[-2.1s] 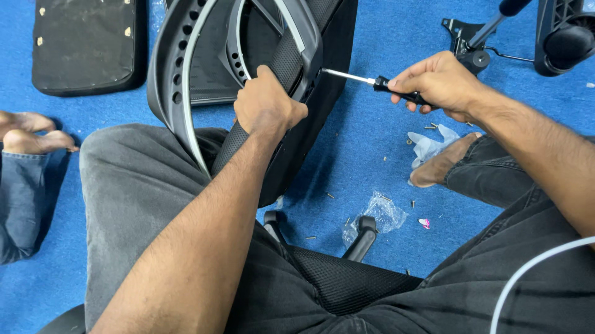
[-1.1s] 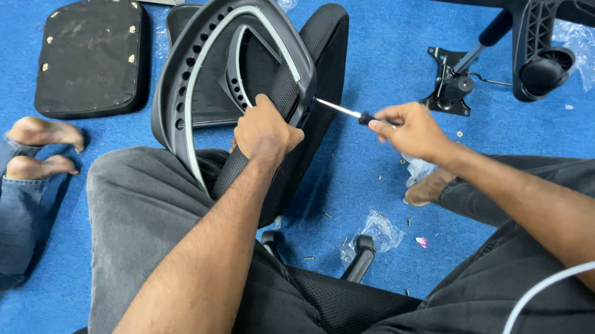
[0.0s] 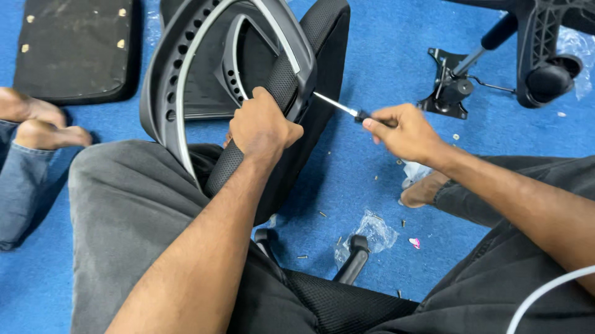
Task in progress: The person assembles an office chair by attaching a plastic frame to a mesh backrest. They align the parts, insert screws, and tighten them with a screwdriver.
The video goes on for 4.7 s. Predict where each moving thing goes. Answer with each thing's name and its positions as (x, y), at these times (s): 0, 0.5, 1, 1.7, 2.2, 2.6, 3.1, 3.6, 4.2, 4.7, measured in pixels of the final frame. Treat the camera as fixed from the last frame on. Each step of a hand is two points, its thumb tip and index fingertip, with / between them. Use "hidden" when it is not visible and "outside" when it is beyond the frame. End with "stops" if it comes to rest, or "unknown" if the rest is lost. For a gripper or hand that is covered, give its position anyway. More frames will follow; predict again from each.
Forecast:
black-handled screwdriver: (363, 116) (369, 107) (371, 105) (366, 108) (359, 104) (361, 102) (359, 101) (362, 103) (364, 98) (357, 100)
black and silver plastic loop frame: (227, 79) (230, 78) (231, 79) (229, 82) (224, 81) (225, 80) (224, 80) (223, 82) (226, 92) (225, 90)
black mesh chair cushion: (290, 111) (295, 106) (296, 106) (294, 110) (288, 108) (289, 110) (289, 110) (288, 116) (291, 126) (290, 126)
right hand: (366, 123)/(373, 138) (371, 123)/(371, 133) (369, 127)/(371, 130) (371, 113)/(369, 118) (371, 114)/(373, 107) (368, 113)/(371, 108) (366, 100)/(373, 115) (367, 102)/(371, 113) (372, 104)/(376, 111) (365, 105)/(369, 119)

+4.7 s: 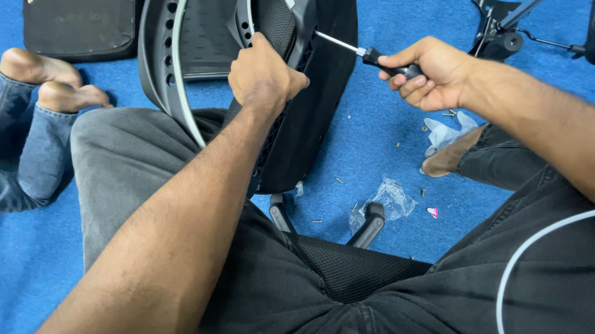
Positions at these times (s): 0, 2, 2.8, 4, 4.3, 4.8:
black-handled screwdriver: (371, 57) (360, 140) stops
black and silver plastic loop frame: (227, 45) (196, 68) (196, 63) (247, 50) (248, 57) (226, 50)
black mesh chair cushion: (297, 85) (286, 92) (288, 90) (314, 85) (318, 99) (307, 99)
small metal screw: hidden hidden hidden (346, 147) (324, 189) (317, 174)
left hand: (297, 82)/(262, 53) (297, 41)/(285, 39) (292, 50)/(284, 44) (309, 147)/(254, 80) (303, 170)/(248, 111) (295, 139)/(249, 112)
right hand: (381, 60)/(384, 76) (399, 175)/(400, 177) (404, 172)/(406, 167) (353, 143)/(354, 134) (325, 194)/(327, 188) (317, 178)/(315, 176)

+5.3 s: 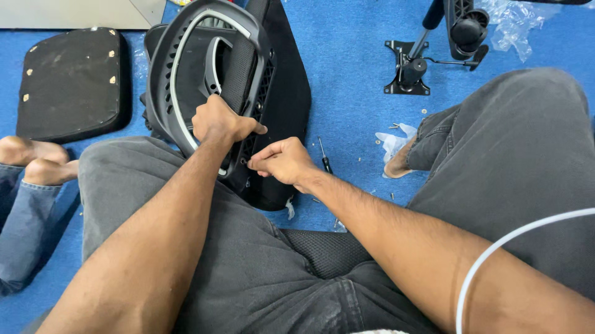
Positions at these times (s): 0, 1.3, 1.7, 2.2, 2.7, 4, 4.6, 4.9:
black and silver plastic loop frame: (210, 82) (212, 100) (220, 111) (219, 116) (215, 115) (215, 112) (213, 104) (227, 88)
black mesh chair cushion: (270, 104) (265, 109) (266, 106) (259, 106) (264, 109) (263, 107) (263, 107) (272, 88)
small metal screw: (247, 162) (262, 171) hidden hidden hidden (269, 183) stops
left hand: (264, 131)/(223, 116) (274, 137)/(224, 118) (249, 159)/(233, 127) (255, 174)/(240, 162) (251, 171)/(237, 162) (269, 177)/(229, 143) (271, 173)/(230, 136) (280, 163)/(244, 122)
right hand: (249, 164)/(253, 164) (260, 170)/(255, 178) (265, 181)/(251, 191) (277, 181)/(258, 183) (277, 176)/(259, 176) (267, 187)/(267, 189) (275, 181)/(276, 182) (277, 181)/(275, 182)

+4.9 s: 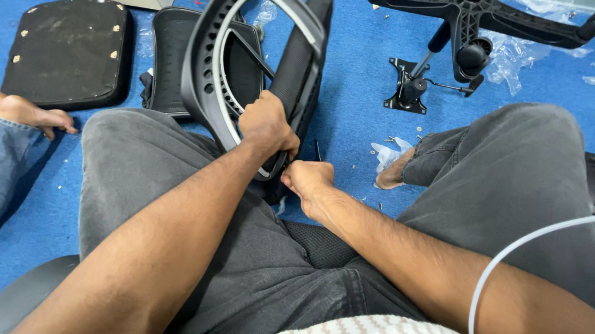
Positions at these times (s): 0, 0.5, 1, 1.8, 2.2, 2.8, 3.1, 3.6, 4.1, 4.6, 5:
black and silver plastic loop frame: (253, 72) (267, 72) (259, 71) (249, 68) (247, 73) (256, 83) (256, 80) (253, 66) (257, 49) (272, 75) (274, 75)
black mesh chair cushion: (296, 79) (311, 86) (300, 86) (296, 85) (293, 88) (299, 90) (296, 92) (295, 77) (299, 55) (307, 81) (308, 88)
left hand: (292, 153)/(262, 108) (296, 160)/(269, 106) (285, 154)/(261, 110) (281, 152)/(254, 111) (282, 156)/(256, 114) (263, 158)/(250, 110) (285, 149)/(247, 105) (291, 123)/(258, 99) (291, 104)/(271, 84) (297, 156)/(272, 87) (282, 186)/(281, 89)
right hand: (285, 170)/(284, 171) (267, 175)/(281, 188) (277, 171)/(272, 172) (268, 173)/(266, 176) (267, 177)/(266, 177) (269, 174)/(267, 175) (266, 172)/(268, 174) (269, 153)/(272, 147) (279, 140)/(275, 134) (297, 159)/(291, 154) (305, 163)/(303, 163)

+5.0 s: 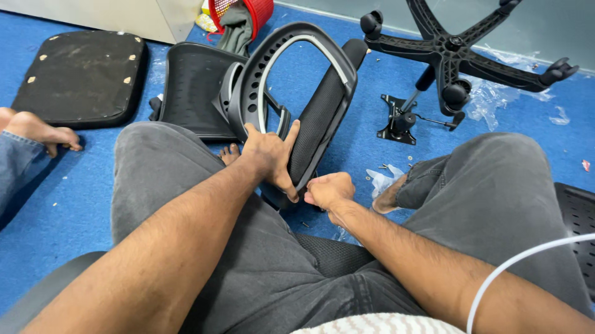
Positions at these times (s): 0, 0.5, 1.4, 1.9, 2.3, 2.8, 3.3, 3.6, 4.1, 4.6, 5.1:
right hand: (312, 186)/(310, 186) (306, 186)/(304, 184) (308, 178)/(302, 184) (305, 176)/(302, 183) (304, 179)/(302, 182) (306, 177)/(304, 185) (308, 182)/(310, 187) (307, 183)/(308, 188) (306, 185)/(308, 187) (312, 181)/(306, 192) (308, 179)/(306, 191)

